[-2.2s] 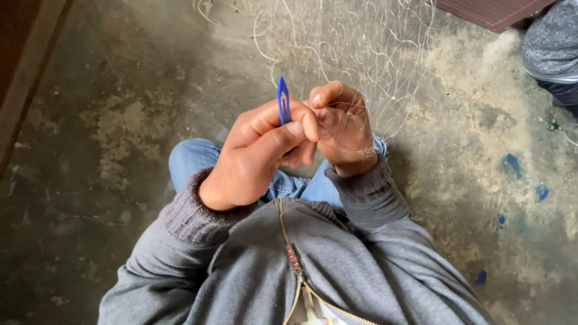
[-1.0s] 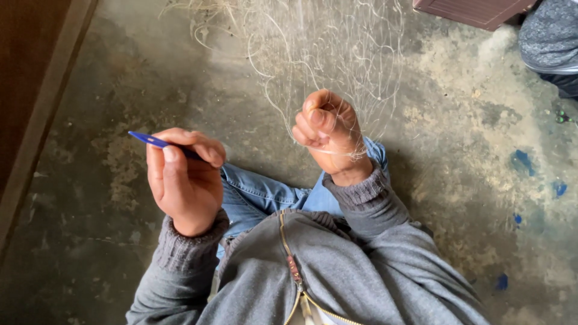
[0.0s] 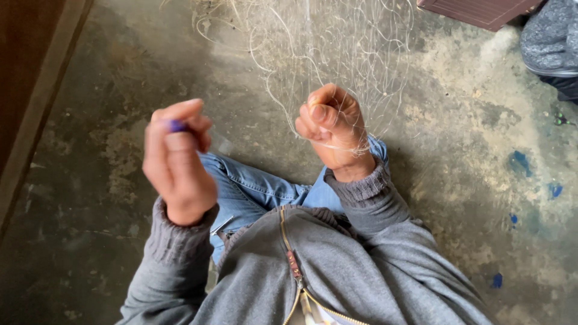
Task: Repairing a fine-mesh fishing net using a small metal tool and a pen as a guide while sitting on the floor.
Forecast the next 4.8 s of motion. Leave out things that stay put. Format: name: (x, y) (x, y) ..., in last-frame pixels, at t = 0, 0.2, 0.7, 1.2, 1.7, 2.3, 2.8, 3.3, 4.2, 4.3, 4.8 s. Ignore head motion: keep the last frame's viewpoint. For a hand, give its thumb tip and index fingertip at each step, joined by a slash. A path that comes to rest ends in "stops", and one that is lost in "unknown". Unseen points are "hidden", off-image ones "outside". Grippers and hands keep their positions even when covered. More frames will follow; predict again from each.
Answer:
blue plastic netting needle: (178, 127) (271, 109) (305, 107) (294, 96) (310, 101) (314, 187) (275, 127) (263, 222) (177, 239) (173, 238) (218, 257)
fine-mesh translucent fishing net: (334, 58) (338, 57) (336, 57) (333, 54) (327, 52) (316, 55) (320, 57) (312, 64) (311, 62) (311, 61) (322, 63)
left hand: (172, 135)/(193, 108) (259, 110)/(270, 93) (279, 105)/(292, 93) (273, 95)/(277, 79) (300, 108)/(304, 80) (302, 193)/(307, 193) (265, 133)/(272, 120) (256, 207)/(271, 207) (197, 222)/(199, 221) (193, 223)/(195, 220) (223, 241)/(245, 237)
right hand: (311, 111)/(314, 106) (318, 114)/(319, 107) (307, 121)/(312, 116) (302, 124)/(306, 117) (299, 118)/(303, 108) (306, 119)/(308, 113) (315, 117)/(312, 112) (311, 122)/(309, 124) (313, 116)/(307, 119) (355, 119)/(303, 113) (392, 120)/(312, 113)

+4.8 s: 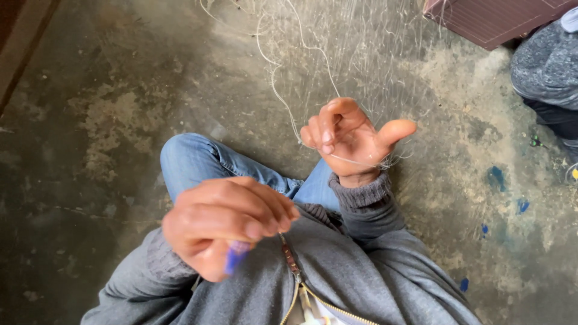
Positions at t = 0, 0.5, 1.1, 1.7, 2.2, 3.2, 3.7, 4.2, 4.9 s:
blue plastic netting needle: (235, 255) (370, 246) (308, 120) (333, 163) (230, 212) (342, 117) (275, 303) (316, 193) (350, 137)
left hand: (242, 238)/(264, 235) (339, 243)/(368, 229) (290, 121)/(300, 118) (332, 170)/(337, 172) (245, 314)/(235, 304) (327, 116)/(341, 98) (277, 281)/(286, 281) (298, 195)/(313, 184) (330, 131)/(346, 123)
right hand: (409, 126)/(331, 110) (371, 146)/(342, 110) (394, 142)/(330, 114) (357, 134)/(319, 118) (332, 139)/(321, 118) (344, 110)/(341, 127) (382, 136)/(333, 126) (407, 146)/(347, 118) (371, 129)/(323, 114)

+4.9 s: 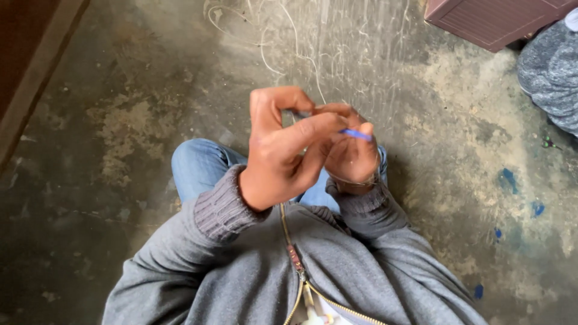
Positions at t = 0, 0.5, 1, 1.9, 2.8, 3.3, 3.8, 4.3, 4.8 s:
blue plastic netting needle: (345, 132) (167, 94) (333, 91) (370, 198) (326, 108) (205, 213) (337, 203) (343, 222) (283, 204)
fine-mesh translucent fishing net: (348, 56) (344, 52) (362, 50) (341, 56) (354, 54) (356, 51) (352, 52) stops
left hand: (326, 127)/(341, 118) (172, 77)/(177, 60) (326, 72)/(305, 84) (343, 196)/(358, 193) (307, 100)/(312, 101) (240, 167)/(259, 152) (325, 196)/(335, 184) (334, 213)/(354, 201) (311, 192)/(337, 187)
right hand: (368, 126)/(322, 114) (387, 139)/(310, 115) (402, 141)/(318, 118) (372, 144)/(342, 141) (394, 149)/(349, 150) (414, 140)/(343, 85) (427, 142)/(357, 86) (421, 134)/(353, 87) (417, 132)/(351, 92)

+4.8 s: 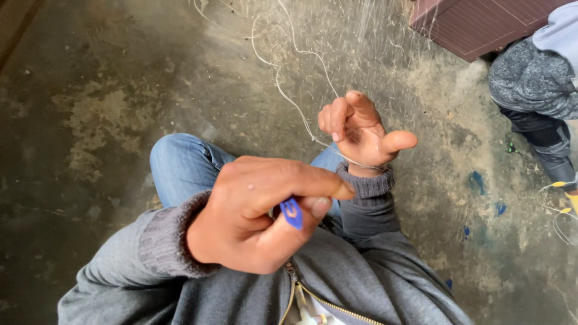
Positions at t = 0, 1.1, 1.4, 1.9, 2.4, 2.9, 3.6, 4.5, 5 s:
blue plastic netting needle: (290, 211) (352, 237) (264, 176) (386, 232) (389, 175) (328, 80) (206, 90) (351, 120) (331, 86)
left hand: (320, 200)/(345, 195) (344, 224)/(346, 219) (309, 177)/(331, 173) (375, 230)/(397, 211) (357, 170)/(365, 159) (319, 79)/(321, 70) (205, 104)/(206, 86) (312, 119)/(349, 95) (320, 83)/(323, 75)
right hand: (412, 138)/(351, 95) (415, 123)/(356, 91) (409, 125)/(350, 91) (362, 115)/(366, 87) (364, 92)/(341, 86) (376, 91)/(353, 108) (352, 96)/(334, 90) (363, 90)/(341, 88) (366, 93)/(361, 131)

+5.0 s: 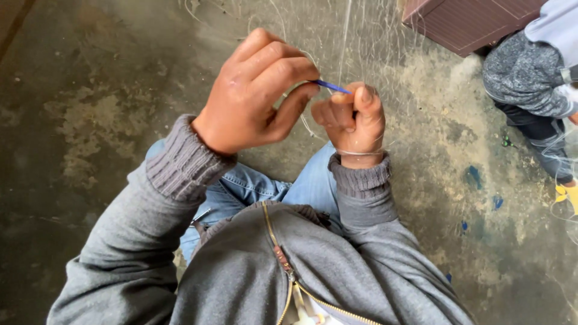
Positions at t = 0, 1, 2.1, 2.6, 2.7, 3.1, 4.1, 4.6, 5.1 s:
blue plastic netting needle: (323, 84) (267, 126) (245, 95) (190, 130) (180, 152) (317, 134) (349, 106) hidden hidden
fine-mesh translucent fishing net: (350, 45) (337, 50) (320, 64) (306, 75) (323, 72) (343, 66) (358, 61) (359, 58) (360, 55)
left hand: (312, 81)/(316, 73) (269, 125)/(273, 121) (247, 92)/(248, 91) (195, 139)/(201, 136) (181, 157)/(181, 154) (306, 129)/(311, 122) (347, 107)/(349, 100) unknown
right hand: (359, 90)/(356, 128) (392, 93)/(340, 85) (403, 108)/(351, 70) (424, 115)/(372, 106) (430, 114)/(378, 107) (405, 139)/(362, 114) (390, 131)/(346, 108) (385, 133)/(365, 94) (412, 139)/(367, 120)

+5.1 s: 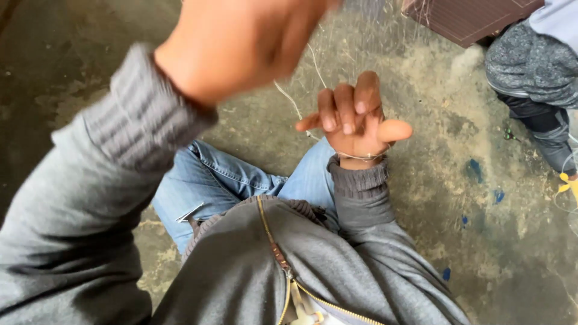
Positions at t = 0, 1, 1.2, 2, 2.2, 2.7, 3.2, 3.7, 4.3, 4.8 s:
blue plastic netting needle: hidden (232, 31) (264, 38) (265, 48) (267, 45) (360, 199) (325, 92) (355, 107) (291, 178) (341, 207)
fine-mesh translucent fishing net: (352, 43) (344, 42) (349, 45) (338, 45) (337, 45) (340, 49) (342, 49) (346, 49) (337, 53) (336, 53)
left hand: (314, 0)/(295, 25) (264, 38)/(275, 54) (274, 88)/(262, 69) (285, 10)/(276, 17) (284, 19)/(285, 24) (346, 195)/(361, 182) (302, 106)/(311, 94) (338, 103)/(347, 99) (296, 188)/(305, 177) (322, 211)/(345, 193)
right hand: (406, 132)/(361, 112) (421, 105)/(348, 86) (420, 96)/(356, 113) (396, 101)/(350, 113) (393, 104)/(350, 115) (372, 108)/(347, 118) (390, 120)/(339, 129) (377, 103)/(344, 120) (378, 110)/(346, 121) (359, 127)/(342, 125)

